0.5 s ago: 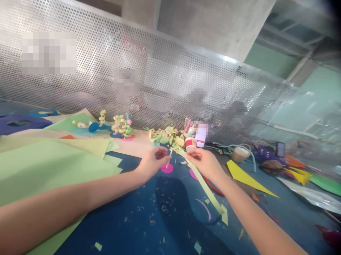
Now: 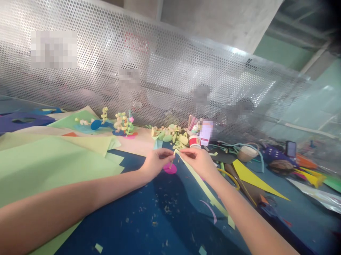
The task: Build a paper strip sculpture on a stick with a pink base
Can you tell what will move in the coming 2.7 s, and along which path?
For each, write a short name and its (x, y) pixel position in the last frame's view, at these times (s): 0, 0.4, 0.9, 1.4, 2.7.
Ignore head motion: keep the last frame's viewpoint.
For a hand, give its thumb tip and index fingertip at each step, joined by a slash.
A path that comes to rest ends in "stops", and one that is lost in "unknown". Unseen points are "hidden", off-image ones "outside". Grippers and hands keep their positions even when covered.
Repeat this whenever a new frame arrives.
light green paper strip: (201, 184) (202, 185) (202, 186) (202, 187) (193, 189)

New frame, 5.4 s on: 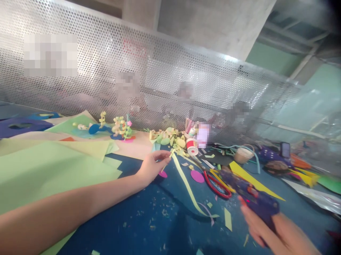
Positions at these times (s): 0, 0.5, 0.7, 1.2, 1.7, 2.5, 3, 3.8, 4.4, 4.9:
dark blue glue gun: (255, 199) (200, 173) (199, 173) (198, 171) (197, 171) (198, 170) (196, 170) (203, 170) (197, 169) (232, 176)
right hand: (239, 211)/(237, 217) (195, 181)/(194, 189) (193, 178)/(194, 189) (191, 177)/(194, 187) (191, 178)/(193, 185) (191, 176)/(193, 184) (190, 176)/(192, 184) (197, 176)/(197, 185) (190, 175)/(190, 180) (223, 184)/(219, 193)

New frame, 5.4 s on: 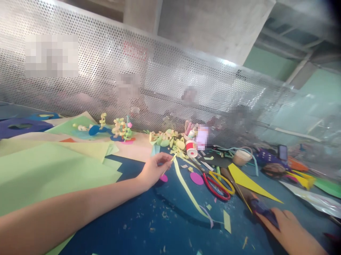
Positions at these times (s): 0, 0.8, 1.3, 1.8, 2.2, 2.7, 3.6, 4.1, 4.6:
light green paper strip: (190, 194) (186, 197) (186, 201) (189, 197) (189, 190) (174, 200) (179, 155) (182, 159) (180, 157)
stick with pink base: (165, 175) (163, 177) (165, 177) (169, 167) (169, 165) (169, 165) (177, 172) (175, 173) (173, 169)
left hand: (173, 162)/(173, 161) (172, 164)/(173, 162) (173, 166)/(175, 166) (172, 164)/(173, 164) (171, 161)/(171, 162) (171, 167)/(174, 166) (176, 172)/(182, 161) (177, 168)/(180, 157) (174, 165)/(177, 157)
right hand: (264, 216)/(265, 216) (175, 159)/(175, 164) (178, 164)/(176, 166) (183, 158)/(181, 160) (186, 167)/(181, 158) (179, 172)/(176, 173) (185, 159)/(185, 166) (184, 165)/(179, 166) (183, 163)/(181, 161)

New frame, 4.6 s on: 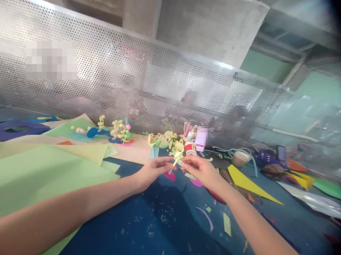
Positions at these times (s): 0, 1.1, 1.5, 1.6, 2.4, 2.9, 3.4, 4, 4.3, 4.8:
light green paper strip: (178, 159) (190, 181) (193, 179) (193, 179) (194, 180) (182, 159) (181, 159) (180, 158) (179, 158) (181, 162)
left hand: (173, 167)/(176, 159) (174, 166)/(176, 157) (174, 167)/(176, 159) (175, 168)/(176, 160) (176, 168)/(178, 161) (177, 168)/(180, 164) (178, 166)/(180, 166) (177, 166)/(178, 166) (177, 166)/(178, 167) (176, 165)/(177, 161)

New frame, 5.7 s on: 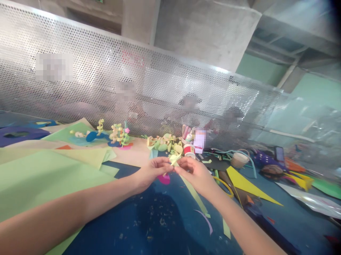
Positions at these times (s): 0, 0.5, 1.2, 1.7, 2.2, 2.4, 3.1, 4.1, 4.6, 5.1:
light green paper strip: (184, 179) (177, 170) (182, 186) (170, 180) (183, 162) (184, 158) (193, 162) (178, 158) stops
stick with pink base: (166, 175) (166, 175) (166, 168) (163, 175) (175, 175) (173, 171) (172, 168) (172, 171) stops
left hand: (173, 168)/(172, 163) (172, 170)/(171, 170) (168, 167)/(168, 165) (173, 181)/(172, 179) (176, 170)/(175, 160) (174, 166)/(176, 158) (173, 164)/(175, 160) (173, 166)/(175, 161) (173, 166)/(176, 159) (174, 168)/(178, 163)
right hand: (176, 168)/(176, 166) (177, 172)/(174, 168) (184, 180)/(174, 182) (174, 176)/(170, 177) (184, 159)/(183, 162) (183, 159)/(183, 163) (183, 163)/(181, 169) (179, 162)/(180, 162) (178, 160)/(178, 160) (175, 161)/(176, 163)

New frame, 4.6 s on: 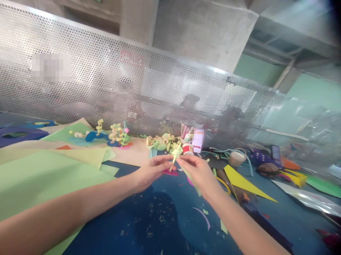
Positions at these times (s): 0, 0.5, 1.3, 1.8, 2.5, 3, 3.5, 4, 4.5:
light green paper strip: (178, 157) (176, 156) (176, 155) (182, 164) (180, 160) (180, 162) (179, 162) (186, 169) (188, 174)
stick with pink base: (171, 169) (173, 171) (171, 166) (168, 162) (167, 159) (167, 162) (167, 164) (174, 168) (174, 172)
dark blue glue gun: (256, 215) (256, 215) (256, 215) (256, 215) (256, 215) (264, 216) (289, 200) (231, 181) (223, 179)
left hand: (172, 164)/(175, 158) (173, 166)/(177, 162) (172, 163)/(174, 157) (169, 160)/(171, 156) (169, 157)/(169, 153) (170, 159)/(170, 156) (170, 161)/(171, 158) (175, 167)/(177, 163) (175, 169)/(177, 165)
right hand: (177, 159)/(176, 159) (174, 159)/(175, 161) (174, 159)/(174, 158) (201, 167)/(201, 170) unknown

